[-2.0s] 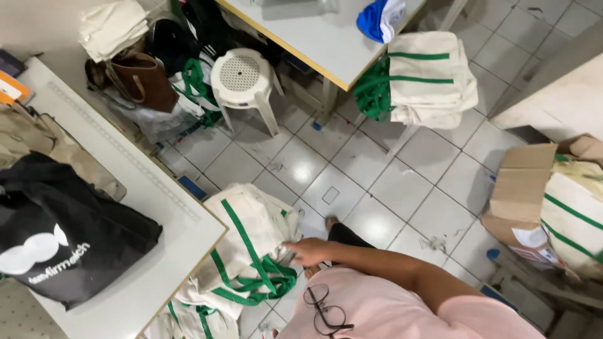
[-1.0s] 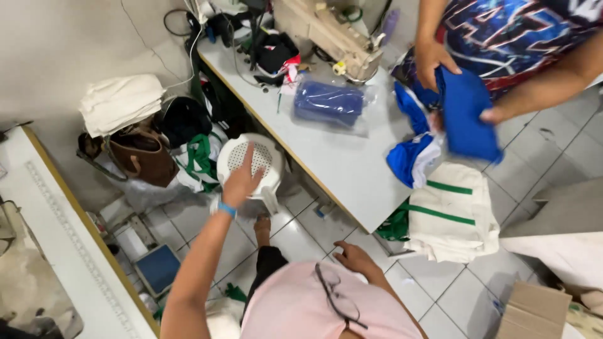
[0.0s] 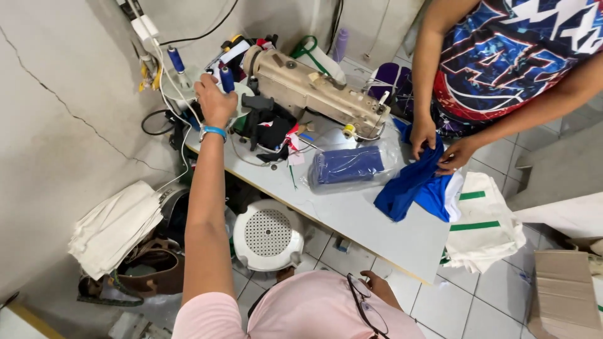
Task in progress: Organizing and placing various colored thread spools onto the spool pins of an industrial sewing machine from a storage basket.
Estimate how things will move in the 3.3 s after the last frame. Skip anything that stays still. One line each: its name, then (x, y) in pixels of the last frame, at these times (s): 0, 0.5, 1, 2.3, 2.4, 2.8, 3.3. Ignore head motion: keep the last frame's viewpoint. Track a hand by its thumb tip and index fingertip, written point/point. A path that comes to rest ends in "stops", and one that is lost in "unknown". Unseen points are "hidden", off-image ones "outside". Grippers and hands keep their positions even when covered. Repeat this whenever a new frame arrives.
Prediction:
dark blue thread spool: (175, 58) (175, 58) (166, 63) (236, 178) (243, 175) (274, 171) (258, 162)
left hand: (230, 92)/(215, 81) (192, 76)/(187, 75) (175, 62)/(159, 56) (232, 192)/(229, 170) (232, 187)/(236, 157) (213, 163)/(222, 170) (224, 162)/(232, 160)
right hand: (357, 277)/(360, 273) (379, 291)/(379, 283) (363, 287)/(365, 285) (227, 173)/(225, 165) (231, 172)/(233, 160) (258, 168)/(258, 166) (243, 162)/(242, 160)

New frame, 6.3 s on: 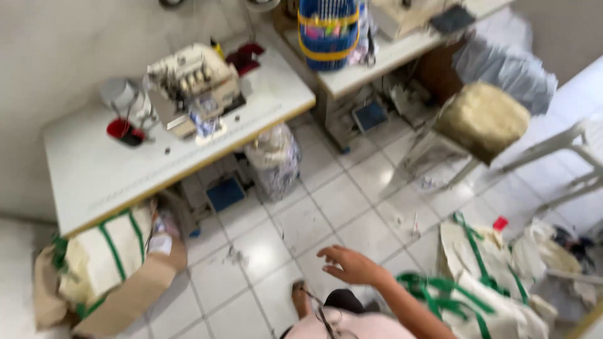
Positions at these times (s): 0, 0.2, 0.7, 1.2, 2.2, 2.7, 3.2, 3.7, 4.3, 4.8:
blue basket with yellow handles: (329, 33) (329, 33) (329, 33) (329, 33) (325, 15) stops
right hand: (326, 266)/(320, 255) (362, 223)/(360, 216) (389, 112)/(386, 107) (351, 36)/(348, 26) outside (379, 40)/(377, 40) (368, 18)/(364, 17) (380, 34)/(376, 35) (412, 37)/(408, 40) (442, 30)/(439, 34)

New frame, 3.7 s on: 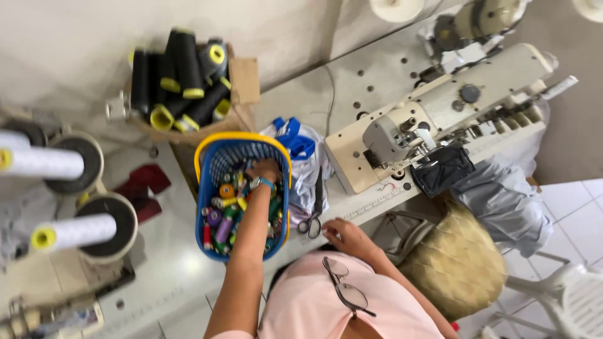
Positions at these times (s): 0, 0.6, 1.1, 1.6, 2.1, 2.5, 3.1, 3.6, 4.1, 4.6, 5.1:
bright pink thread spool: hidden (251, 169) outside (433, 27) (262, 241) outside outside outside outside (332, 266) (307, 292)
black-handled scissors: (315, 211) (315, 211) (315, 211) (315, 211) (315, 211) (318, 212) (347, 202) (304, 288) (372, 249) (390, 298) (341, 246)
left hand: (276, 172)/(273, 169) (260, 167)/(249, 164) outside (437, 22)/(435, 22) (264, 261)/(262, 228) outside outside outside outside (326, 255)/(340, 263) (302, 280)/(316, 288)
right hand: (325, 232)/(321, 227) (375, 224)/(371, 220) (423, 200)/(419, 197) (413, 202)/(408, 198) (354, 229)/(345, 211) (318, 199)/(329, 194) (349, 212)/(347, 206) (281, 306)/(285, 291) (375, 248)/(368, 258) (394, 264)/(385, 270) (315, 246)/(324, 243)

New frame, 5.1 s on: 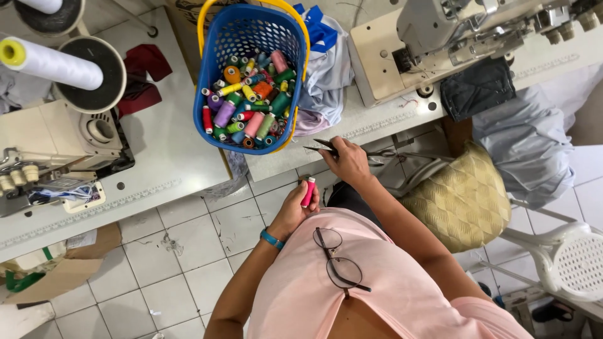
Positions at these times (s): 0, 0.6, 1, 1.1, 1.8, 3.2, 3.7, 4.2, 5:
bright pink thread spool: (308, 193) (274, 212) (257, 221) (296, 179) outside outside outside outside outside
black-handled scissors: (351, 153) (409, 160) (464, 173) (475, 144) (474, 92) (486, 79) (486, 79) (486, 79) hidden
left hand: (305, 180)/(317, 191) (214, 265)/(217, 261) (261, 221)/(256, 228) (294, 180)/(290, 188) outside outside unknown
right hand: (322, 150)/(333, 148) (407, 158)/(405, 162) (456, 151)/(458, 146) (444, 131)/(445, 122) (431, 106)/(428, 92) (467, 116)/(473, 105) (467, 142)/(471, 133) (487, 117)/(490, 109) (550, 142)/(551, 137)

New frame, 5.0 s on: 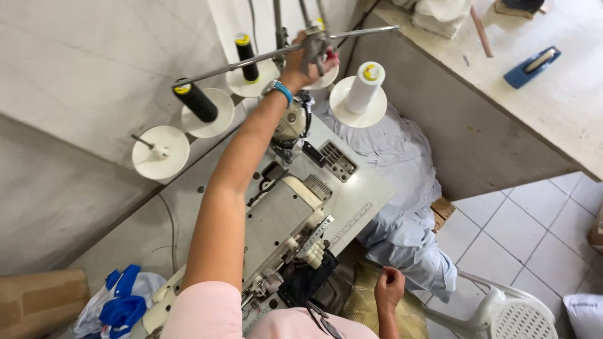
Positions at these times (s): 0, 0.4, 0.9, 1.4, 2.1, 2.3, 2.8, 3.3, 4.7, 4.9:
bright pink thread spool: (331, 57) (311, 23) (305, 47) (305, 47) (305, 47) (305, 47) (305, 47) (305, 47) (305, 47) hidden
black-handled scissors: hidden hidden hidden hidden (286, 314) (334, 322) outside (215, 257) (278, 278) hidden
black thread cone: (318, 38) (283, 9) (273, 35) (244, 162) (151, 249) (125, 287) outside outside outside outside
left hand: (337, 60)/(331, 51) (321, 22)/(308, 13) (283, 62)/(290, 48) (235, 168)/(204, 110) (166, 244)/(162, 208) (148, 270)/(145, 230) (120, 317)/(113, 272) (122, 335)/(108, 289) outside outside
right hand: (387, 274)/(385, 268) (384, 269)/(381, 264) (358, 266)/(358, 262) (281, 279)/(269, 270) (302, 321)/(294, 304) (334, 320)/(332, 300) (229, 328)/(238, 316) (175, 256)/(184, 245) (275, 298)/(270, 292) (282, 336)/(276, 333)

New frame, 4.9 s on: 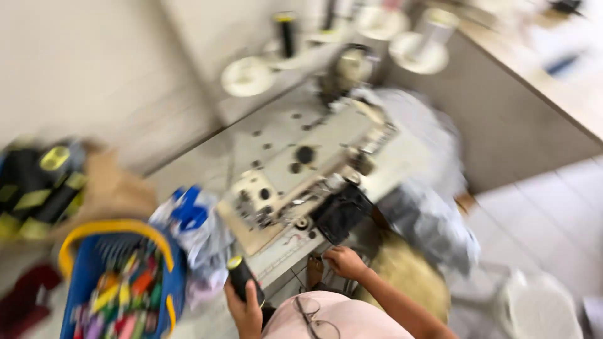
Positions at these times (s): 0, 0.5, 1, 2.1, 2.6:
blue basket with yellow handles: (123, 287) (123, 287) (123, 287) (111, 281) (115, 288)
black thread cone: (243, 280) (224, 310) outside outside hidden
left hand: (249, 282)/(237, 271) (235, 325)/(229, 303) outside (77, 338)/outside (58, 314)/(92, 304)
right hand: (328, 260)/(322, 257) (313, 329)/(315, 328) outside (167, 293)/(177, 273) (163, 294)/(179, 280)

